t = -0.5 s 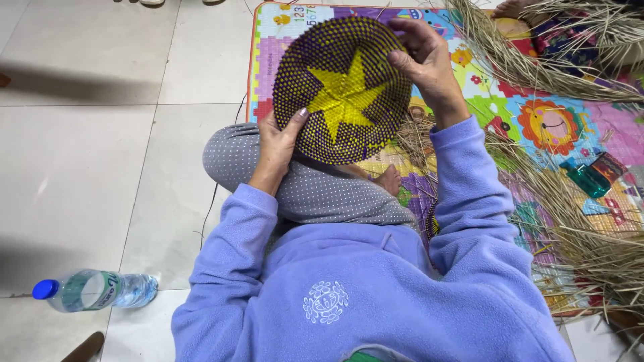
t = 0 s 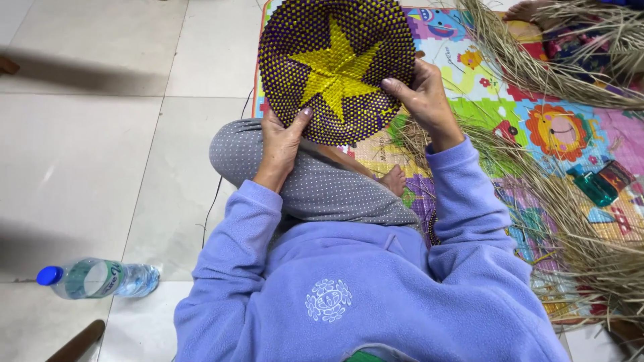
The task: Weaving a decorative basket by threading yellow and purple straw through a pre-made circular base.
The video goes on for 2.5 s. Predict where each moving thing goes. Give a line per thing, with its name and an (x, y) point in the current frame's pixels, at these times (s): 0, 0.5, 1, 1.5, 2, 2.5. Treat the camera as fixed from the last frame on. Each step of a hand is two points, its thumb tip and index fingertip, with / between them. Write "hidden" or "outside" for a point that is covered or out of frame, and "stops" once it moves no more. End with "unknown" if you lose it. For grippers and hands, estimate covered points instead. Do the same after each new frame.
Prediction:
purple woven disc with yellow star: (336, 70) (269, 78) (282, 70) (315, 87) (315, 100) (283, 156)
unfinished yellow and purple basket with loose straws: (434, 226) (434, 226) (434, 226) (451, 235) (490, 145) (298, 157)
left hand: (308, 114)/(302, 100) (235, 110)/(245, 97) (237, 94)/(247, 79) (259, 90)/(271, 82) (260, 113)/(265, 89) (258, 180)/(259, 163)
right hand: (384, 85)/(384, 73) (429, 161)/(430, 152) (413, 211)/(427, 191) (465, 208)/(468, 201) (540, 129)/(549, 127) (290, 123)/(280, 115)

